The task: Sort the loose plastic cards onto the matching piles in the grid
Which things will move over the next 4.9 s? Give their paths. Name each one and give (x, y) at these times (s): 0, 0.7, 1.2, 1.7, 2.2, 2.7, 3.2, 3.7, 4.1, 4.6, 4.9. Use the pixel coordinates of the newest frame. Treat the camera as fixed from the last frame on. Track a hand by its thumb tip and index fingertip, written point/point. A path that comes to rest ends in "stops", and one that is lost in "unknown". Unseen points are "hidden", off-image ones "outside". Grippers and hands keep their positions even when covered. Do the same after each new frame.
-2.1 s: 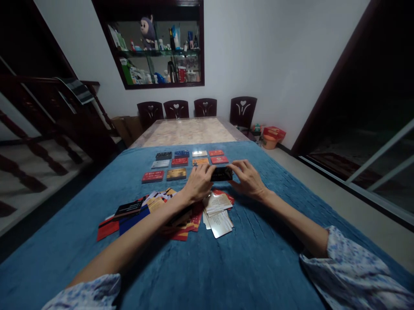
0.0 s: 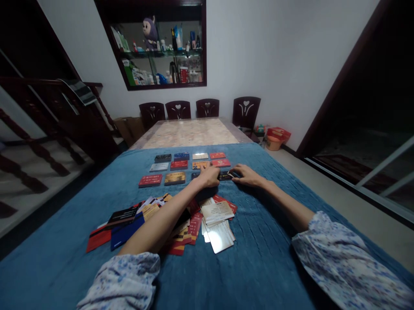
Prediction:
black card with gold print and white back: (218, 211) (218, 211) (218, 211) (218, 211) (218, 211) (218, 213) (217, 210) (216, 199) (216, 198) (216, 194) (215, 193)
left hand: (216, 182)/(219, 178) (209, 191)/(214, 188) (205, 204)/(209, 203) (208, 220)/(206, 221) (206, 222)/(205, 223) (206, 222)/(207, 223) (205, 214)/(207, 219) (201, 201)/(213, 195) (203, 201)/(212, 196) (202, 197)/(211, 191) (201, 196)/(210, 190)
right hand: (232, 179)/(228, 174) (231, 179)/(228, 180) (225, 196)/(223, 198) (225, 217)/(219, 210) (224, 219)/(219, 210) (224, 220)/(220, 211) (226, 209)/(221, 207) (230, 197)/(221, 191) (228, 198)/(218, 192) (224, 199)/(218, 188) (224, 198)/(218, 186)

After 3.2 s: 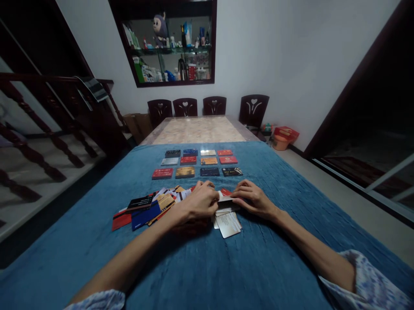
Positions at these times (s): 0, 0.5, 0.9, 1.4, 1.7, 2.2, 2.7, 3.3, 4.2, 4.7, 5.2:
black card with gold print and white back: (225, 201) (224, 192) (224, 191) (224, 188) (224, 186) (227, 184) (231, 179) (234, 168) (233, 171) stops
left hand: (214, 204)/(216, 209) (210, 193)/(222, 188) (212, 192)/(220, 189) (211, 189)/(219, 184) (211, 188)/(219, 183) (213, 191)/(221, 177) (218, 183)/(224, 172) (223, 174)/(226, 166) (223, 176)/(224, 173) (223, 176)/(226, 171) (220, 192)/(225, 192)
right hand: (234, 200)/(229, 199) (238, 190)/(229, 185) (236, 191)/(227, 185) (232, 192)/(227, 181) (232, 190)/(226, 179) (234, 190)/(230, 176) (237, 185)/(231, 171) (240, 173)/(234, 162) (239, 175)/(234, 169) (238, 175)/(233, 169) (240, 179)/(237, 178)

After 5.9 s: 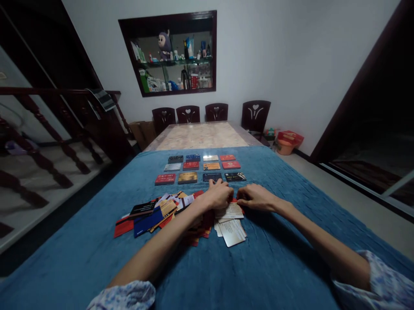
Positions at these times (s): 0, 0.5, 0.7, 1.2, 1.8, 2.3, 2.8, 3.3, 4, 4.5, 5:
red card with gold lettering: (237, 203) (236, 203) (236, 202) (237, 200) (241, 194) (246, 194) (247, 189) (242, 189) (240, 188) stops
left hand: (225, 201)/(230, 201) (224, 202)/(227, 200) (227, 201)/(227, 201) (227, 194)/(230, 193) (230, 188)/(230, 186) (238, 200)/(240, 197) (237, 188)/(240, 192) (230, 186)/(237, 186) (227, 188)/(233, 186) (227, 193)/(231, 186) (229, 196)/(231, 185)
right hand: (240, 202)/(240, 203) (244, 209)/(239, 203) (245, 215)/(239, 206) (246, 210)/(239, 204) (245, 192)/(242, 191) (247, 189)/(244, 192) (252, 183)/(251, 193) (250, 190)/(243, 186) (249, 192)/(241, 183) (245, 195)/(240, 182) (243, 197)/(239, 181)

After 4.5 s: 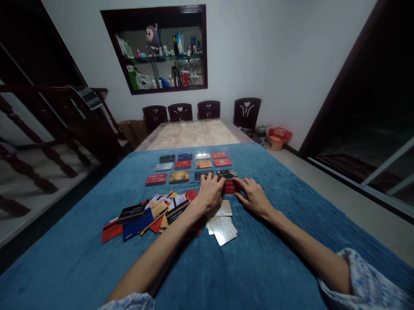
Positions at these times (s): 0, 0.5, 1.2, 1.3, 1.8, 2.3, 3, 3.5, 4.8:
red card with gold lettering: (230, 186) (228, 187) (231, 186) (231, 186) (227, 188) (213, 188) (173, 182) (154, 179) (152, 180)
left hand: (219, 191)/(223, 184) (221, 194)/(223, 183) (229, 196)/(225, 183) (229, 196)/(226, 185) (220, 194)/(220, 187) (205, 194)/(207, 187) (169, 191)/(174, 181) (149, 186)/(157, 179) (149, 187)/(157, 182)
right hand: (236, 192)/(231, 180) (234, 194)/(231, 179) (236, 192)/(233, 175) (235, 192)/(232, 175) (234, 194)/(230, 180) (221, 196)/(218, 182) (188, 190)/(186, 178) (167, 188)/(169, 177) (165, 188)/(166, 181)

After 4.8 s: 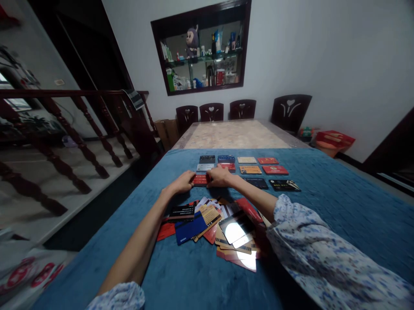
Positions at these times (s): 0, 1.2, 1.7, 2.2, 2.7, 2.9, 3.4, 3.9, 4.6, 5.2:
black card with white text: (237, 230) (237, 230) (237, 230) (237, 230) (244, 229) (244, 228) (245, 227) (241, 210) (241, 205) (245, 202)
left hand: (191, 184)/(198, 180) (193, 184)/(198, 174) (202, 181)/(207, 178) (219, 204)/(223, 204) (233, 236)/(230, 224) (233, 242)/(231, 226) (230, 237)/(231, 229) (224, 209)/(232, 206) (221, 206)/(225, 206) (223, 209)/(228, 208)
right hand: (208, 188)/(209, 180) (209, 181)/(206, 174) (223, 182)/(222, 184) (241, 206)/(236, 205) (250, 231)/(238, 218) (252, 233)/(238, 219) (254, 233)/(240, 220) (249, 210)/(241, 212) (248, 208)/(248, 210) (247, 196)/(242, 194)

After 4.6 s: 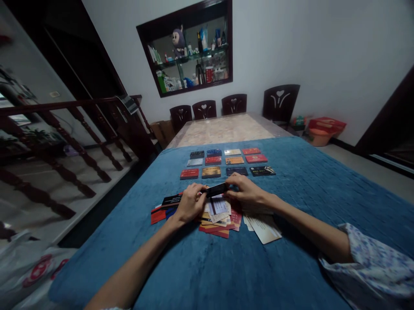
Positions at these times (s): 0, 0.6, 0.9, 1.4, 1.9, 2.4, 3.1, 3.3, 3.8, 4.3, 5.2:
black card with white text: (217, 189) (218, 186) (220, 190) (218, 194) (215, 191) (215, 189) (210, 181) (206, 178) (199, 166) (196, 157) (198, 153)
left hand: (204, 193)/(208, 193) (206, 195)/(210, 194) (204, 192)/(208, 188) (205, 195)/(210, 192) (204, 198)/(210, 188) (202, 194)/(207, 185) (199, 189)/(204, 173) (195, 185)/(200, 171) (189, 174)/(194, 161) (188, 163)/(193, 156) (190, 158)/(195, 154)
right hand: (226, 192)/(227, 194) (223, 182)/(220, 181) (219, 185)/(217, 186) (219, 189)/(216, 189) (225, 194)/(217, 184) (227, 195)/(217, 182) (221, 187)/(215, 174) (216, 184)/(210, 171) (205, 173)/(204, 163) (202, 161)/(201, 154) (203, 156)/(202, 152)

